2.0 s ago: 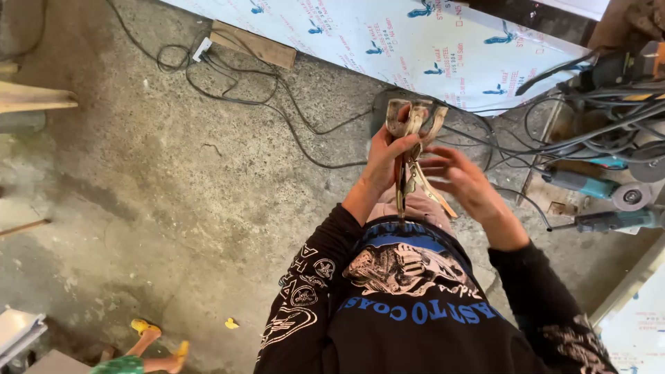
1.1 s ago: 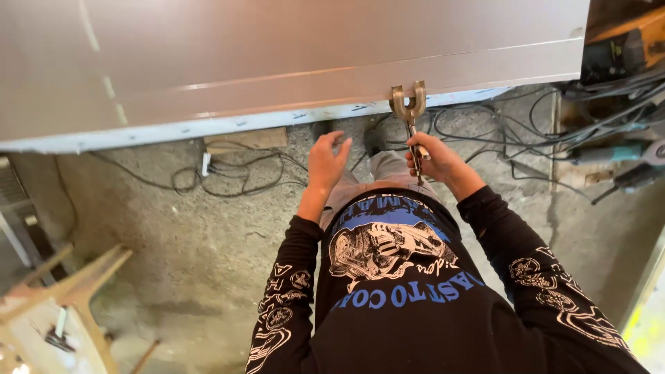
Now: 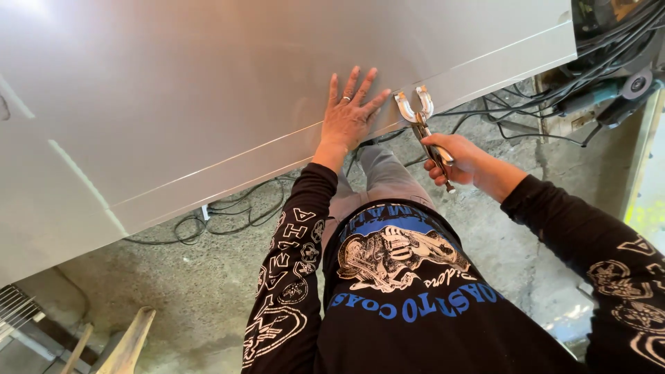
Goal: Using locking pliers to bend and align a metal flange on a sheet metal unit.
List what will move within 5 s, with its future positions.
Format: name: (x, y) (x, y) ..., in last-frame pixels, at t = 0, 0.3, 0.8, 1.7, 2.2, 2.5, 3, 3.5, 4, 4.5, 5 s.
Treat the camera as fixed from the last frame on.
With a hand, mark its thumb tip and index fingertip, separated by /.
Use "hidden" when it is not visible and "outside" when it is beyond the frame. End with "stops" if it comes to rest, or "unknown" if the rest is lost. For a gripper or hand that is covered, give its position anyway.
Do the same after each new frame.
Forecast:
metal locking pliers with U-shaped jaws: (424, 133) (426, 133) (493, 116) (555, 83) (561, 79) (567, 74) (540, 90) (487, 110) (494, 106) (491, 106) (471, 201)
left hand: (378, 111)/(390, 89) (378, 109)/(391, 89) (374, 46)/(357, 2) (382, 36)/outside (374, 38)/outside (372, 35)/outside (375, 37)/outside (375, 36)/outside (373, 34)/outside (372, 35)/outside (439, 93)/(431, 93)
right hand: (425, 138)/(430, 151) (426, 141)/(432, 153) (498, 135)/(491, 143) (556, 98)/(547, 103) (561, 95)/(566, 113) (563, 92)/(579, 109) (535, 111)/(538, 123) (488, 133)/(489, 137) (490, 124)/(499, 139) (488, 124)/(495, 137) (470, 219)/(469, 225)

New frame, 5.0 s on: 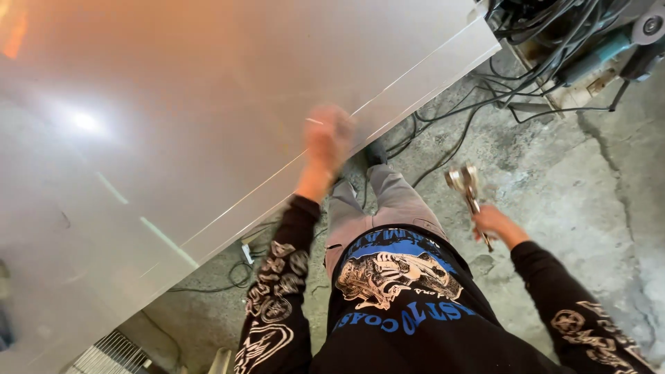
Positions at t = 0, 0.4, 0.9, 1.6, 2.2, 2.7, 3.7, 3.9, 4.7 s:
metal locking pliers with U-shaped jaws: (471, 199) (492, 252) (490, 208) (422, 232) (318, 289) (239, 322) (190, 352) (165, 357) outside
left hand: (350, 120)/(343, 122) (386, 124)/(387, 114) (371, 144)/(386, 134) outside outside outside outside outside outside
right hand: (473, 218)/(475, 225) (491, 264)/(494, 274) (491, 221)/(492, 225) (412, 233)/(419, 235) (318, 298)/(326, 297) (240, 325)/(249, 326) (195, 358)/(204, 359) (168, 361)/(177, 363) outside

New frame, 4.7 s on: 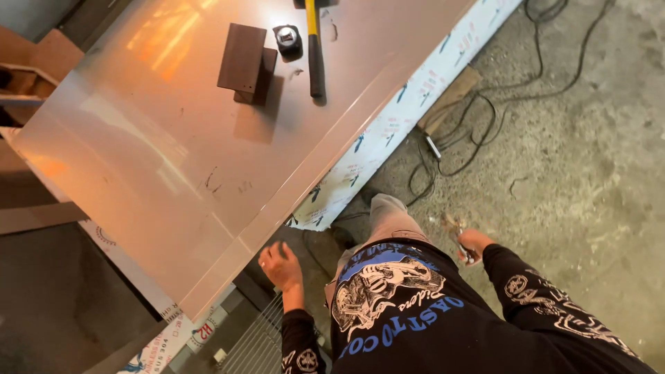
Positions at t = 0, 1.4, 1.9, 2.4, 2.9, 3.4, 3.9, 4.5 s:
metal locking pliers with U-shaped jaws: (460, 237) hidden (454, 258) (437, 255) (428, 247) (337, 239) (312, 270) (250, 304)
left hand: (285, 244)/(277, 242) (278, 229)/(259, 220) (268, 233)/(261, 223) (283, 227)/(260, 215) (280, 230)/(258, 218) (321, 237)/(314, 224) (300, 268)/(274, 262) (223, 313)/(219, 301)
right hand: (457, 241)/(459, 250) (456, 272)/(457, 274) (459, 272)/(458, 271) (437, 261)/(442, 272) (430, 260)/(438, 263) (358, 254)/(360, 258) (339, 286)/(338, 267) (262, 323)/(261, 320)

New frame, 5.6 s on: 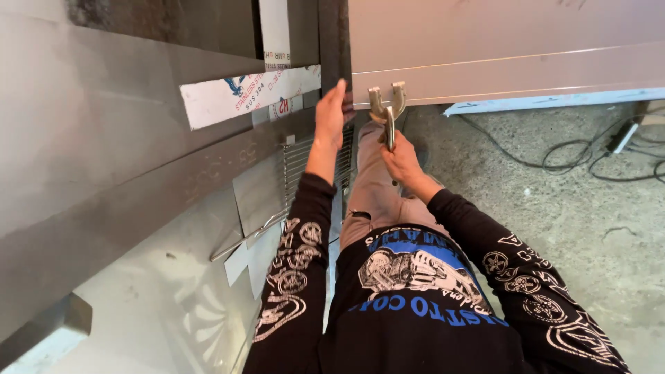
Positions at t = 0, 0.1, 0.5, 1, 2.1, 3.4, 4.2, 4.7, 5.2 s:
metal locking pliers with U-shaped jaws: (389, 121) (391, 122) (413, 147) (410, 152) (405, 148) (407, 158) (399, 147) (423, 146) (469, 143)
left hand: (341, 84)/(351, 85) (346, 60)/(357, 67) (360, 71)/(356, 94) (376, 99)/(371, 119) (388, 110)/(388, 113) (430, 132)/(425, 126) (424, 85)/(436, 50) (401, 100)/(406, 64) (444, 106)/(452, 77)
right hand: (382, 145)/(384, 138) (386, 147)/(387, 142) (410, 167)/(414, 155) (404, 170)/(407, 168) (408, 161)/(400, 176) (411, 167)/(402, 178) (400, 166)/(399, 184) (422, 167)/(431, 157) (462, 161)/(466, 156)

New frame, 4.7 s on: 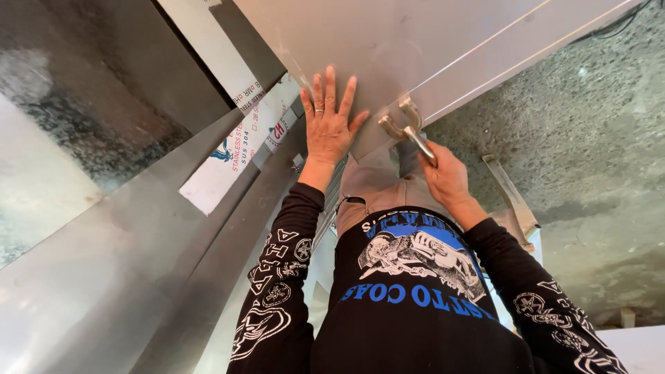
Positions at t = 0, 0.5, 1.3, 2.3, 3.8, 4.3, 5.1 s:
metal locking pliers with U-shaped jaws: (412, 135) (462, 107) (466, 107) (504, 87) (537, 64) (533, 64) (555, 49)
left hand: (364, 109)/(349, 76) (410, 96)/(402, 66) (437, 47)/(440, 2) (474, 27)/outside outside outside (438, 109)/(446, 72)
right hand: (420, 157)/(425, 142) (462, 131)/(465, 122) (474, 128)/(483, 132) (508, 107)/(515, 108) (535, 83)/(550, 93) (542, 95)/(553, 113) (561, 71)/(573, 73)

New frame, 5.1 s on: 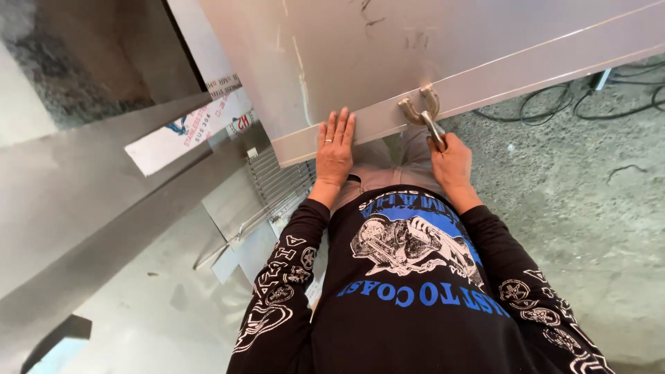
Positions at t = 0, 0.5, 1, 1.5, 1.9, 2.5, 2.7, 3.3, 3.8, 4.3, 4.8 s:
metal locking pliers with U-shaped jaws: (429, 122) (428, 123) (485, 111) (491, 106) (492, 103) (488, 105) (492, 110) (491, 120) (507, 104) (521, 89) (544, 99)
left hand: (345, 141)/(350, 114) (409, 113)/(410, 120) (467, 93)/(471, 100) (473, 87)/(478, 94) (473, 82)/(480, 88) (464, 46)/(456, 15) (529, 42)/outside (522, 39)/outside (432, 67)/(428, 63) (396, 102)/(400, 95) (381, 107)/(387, 94)
right hand: (429, 138)/(439, 142) (436, 153)/(441, 148) (478, 144)/(483, 139) (484, 134)/(490, 132) (483, 129)/(494, 134) (485, 128)/(489, 139) (487, 128)/(492, 140) (488, 141)/(493, 154) (509, 127)/(518, 134) (524, 121)/(536, 120) (611, 107)/(596, 105)

